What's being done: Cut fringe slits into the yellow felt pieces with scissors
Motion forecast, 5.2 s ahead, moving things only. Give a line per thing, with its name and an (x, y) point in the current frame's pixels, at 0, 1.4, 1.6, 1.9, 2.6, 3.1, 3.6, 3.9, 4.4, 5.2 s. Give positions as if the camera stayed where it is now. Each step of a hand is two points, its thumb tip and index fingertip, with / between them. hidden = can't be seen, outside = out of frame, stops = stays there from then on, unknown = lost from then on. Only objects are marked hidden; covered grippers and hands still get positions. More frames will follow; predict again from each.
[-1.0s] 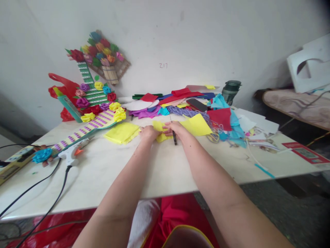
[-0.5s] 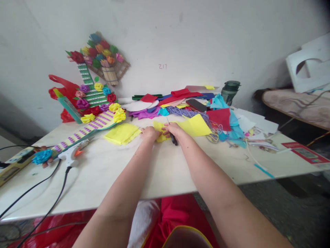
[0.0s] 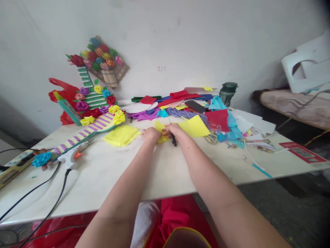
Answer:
long yellow felt strip: (181, 127) (171, 129) (171, 128) (174, 130) (173, 133) (173, 133) (170, 130) (166, 128) (164, 127) (158, 123)
black-handled scissors: (172, 134) (175, 129) (176, 128) (177, 125) (179, 126) (178, 126) (179, 120) (175, 127) (176, 120) (166, 115)
right hand: (165, 132)/(164, 126) (168, 121)/(169, 119) (168, 120)/(169, 115) (167, 121)/(168, 111) (168, 122)/(169, 119) (167, 120)/(170, 120) (180, 106)/(174, 108) (169, 121)/(169, 123) (168, 113)/(169, 125) (167, 125)/(162, 116)

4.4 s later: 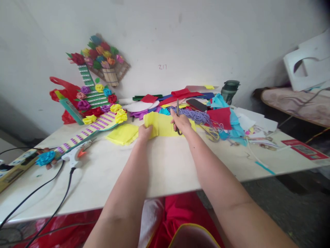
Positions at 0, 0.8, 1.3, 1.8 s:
long yellow felt strip: (166, 125) (160, 122) (158, 123) (156, 123)
black-handled scissors: (178, 118) (169, 113) (173, 113) (173, 133)
left hand: (152, 126)/(152, 126) (149, 124)/(148, 122) (146, 123)/(144, 119) (144, 122)/(144, 118)
right hand: (170, 111)/(172, 124) (170, 123)/(165, 114) (172, 113)/(170, 117) (172, 137)/(173, 139)

